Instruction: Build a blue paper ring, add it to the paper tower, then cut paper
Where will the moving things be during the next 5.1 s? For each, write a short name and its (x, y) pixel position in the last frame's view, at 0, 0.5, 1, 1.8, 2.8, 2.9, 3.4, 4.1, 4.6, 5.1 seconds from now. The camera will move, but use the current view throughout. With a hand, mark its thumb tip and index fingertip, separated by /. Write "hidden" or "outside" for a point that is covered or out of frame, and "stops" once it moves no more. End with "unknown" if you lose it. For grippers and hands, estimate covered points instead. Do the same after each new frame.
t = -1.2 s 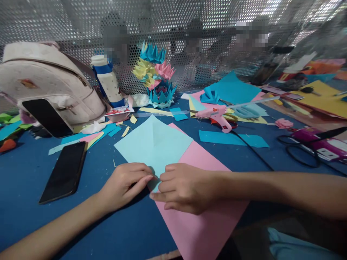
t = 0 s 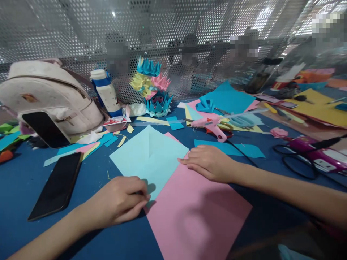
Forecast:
large light blue paper sheet: (149, 157) (150, 154) (153, 155) (153, 168) (181, 189) (216, 199) (199, 211) (197, 197) (195, 197) (191, 196)
left hand: (146, 199)/(147, 207) (146, 195)/(151, 199) (146, 169)/(152, 159) (167, 165)/(161, 153) (185, 151)/(180, 149) (186, 168)/(182, 155) (156, 163)/(156, 155) (161, 159)/(157, 166) (160, 160)/(156, 168) (154, 161)/(146, 169)
right hand: (189, 164)/(179, 162) (197, 148)/(190, 152) (197, 150)/(189, 150) (202, 145)/(190, 141) (251, 122)/(220, 132) (247, 119)/(219, 133) (165, 163)/(166, 161) (163, 160)/(164, 166) (162, 161)/(166, 166) (162, 157)/(171, 161)

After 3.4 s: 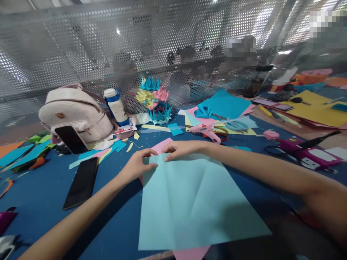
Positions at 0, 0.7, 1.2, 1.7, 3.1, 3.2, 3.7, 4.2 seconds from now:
large light blue paper sheet: (192, 201) (191, 190) (190, 190) (187, 190) stops
left hand: (158, 164)/(158, 157) (162, 161)/(159, 167) (161, 162)/(158, 168) (157, 163)/(150, 170) (160, 170)/(158, 172) (161, 171)/(157, 174) (163, 171)/(152, 174) (161, 172)/(155, 175)
right hand: (165, 163)/(166, 163) (163, 162)/(165, 167) (162, 163)/(166, 167) (163, 160)/(171, 163) (161, 168)/(162, 169) (160, 168)/(162, 169) (161, 168)/(162, 170) (161, 163)/(163, 166)

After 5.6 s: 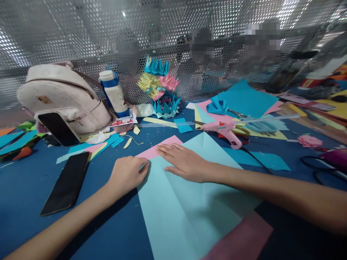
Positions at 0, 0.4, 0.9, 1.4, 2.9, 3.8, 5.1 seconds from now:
left hand: (147, 162)/(142, 169) (146, 163)/(144, 169) (146, 161)/(142, 172) (143, 166)/(134, 177) (145, 172)/(137, 183) (146, 173)/(130, 185) (148, 188)/(137, 195)

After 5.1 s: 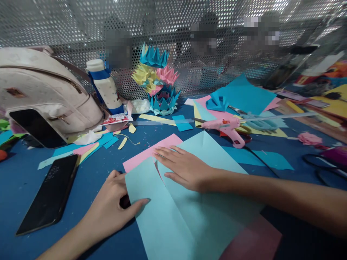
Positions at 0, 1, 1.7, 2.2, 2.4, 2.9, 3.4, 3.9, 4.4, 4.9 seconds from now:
large light blue paper sheet: (195, 202) (195, 203) (196, 197) (198, 245) outside outside (160, 251) (158, 247) (153, 254) (149, 242)
left hand: (147, 196)/(135, 205) (144, 192)/(143, 196) (98, 150)/(121, 150) (140, 174)/(139, 149) (132, 162)/(136, 126) (186, 205)/(186, 145) (169, 183)/(163, 189) (168, 185)/(166, 194) (171, 189)/(158, 193) (159, 171)/(158, 172)
right hand: (163, 176)/(153, 156) (164, 175)/(153, 155) (185, 136)/(185, 135) (211, 198)/(204, 191) outside (185, 212)/(191, 203) (172, 186)/(176, 187) (173, 187)/(173, 191) (169, 189)/(173, 191) (172, 170)/(174, 167)

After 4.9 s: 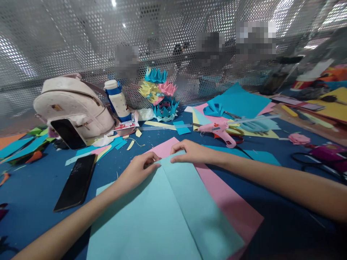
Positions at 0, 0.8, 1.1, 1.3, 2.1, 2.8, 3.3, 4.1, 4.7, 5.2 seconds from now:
large light blue paper sheet: (152, 217) (154, 208) (155, 209) (156, 207) (156, 207) (156, 208) (156, 209) (151, 208) (150, 211) (159, 223)
light blue paper strip: (200, 206) (206, 204) (203, 198) (197, 185) (203, 194) (197, 189) (199, 189) (203, 189) (162, 136) (155, 140)
left hand: (160, 164)/(159, 166) (156, 181)/(167, 167) (156, 182)/(167, 168) (158, 183)/(168, 168) (157, 182)/(167, 168) (155, 182)/(168, 170) (154, 182)/(169, 172) (151, 172)/(152, 160) (146, 173)/(142, 169) (154, 179)/(151, 181)
right hand: (170, 163)/(173, 163) (174, 154)/(181, 158) (179, 160)/(187, 159) (174, 150)/(183, 152) (179, 153)/(182, 156) (181, 157)/(193, 155) (182, 157)/(193, 155) (184, 158)/(195, 157) (157, 121)/(152, 117) (154, 124)/(147, 122)

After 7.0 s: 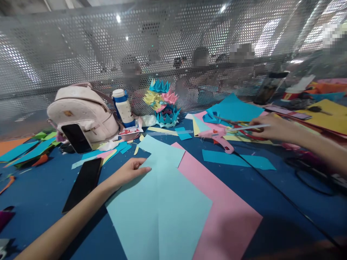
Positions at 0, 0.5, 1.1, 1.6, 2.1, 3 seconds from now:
large light blue paper sheet: (157, 208) (156, 202) (162, 194) (159, 196) (159, 197) (156, 198)
red-handled scissors: hidden hidden (222, 186) (221, 189) (218, 188) (213, 185)
left hand: (155, 169)/(153, 171) (151, 162)/(146, 168) (151, 155)/(146, 156) (152, 155)/(146, 158) (151, 157)/(144, 159) (150, 158)/(145, 160)

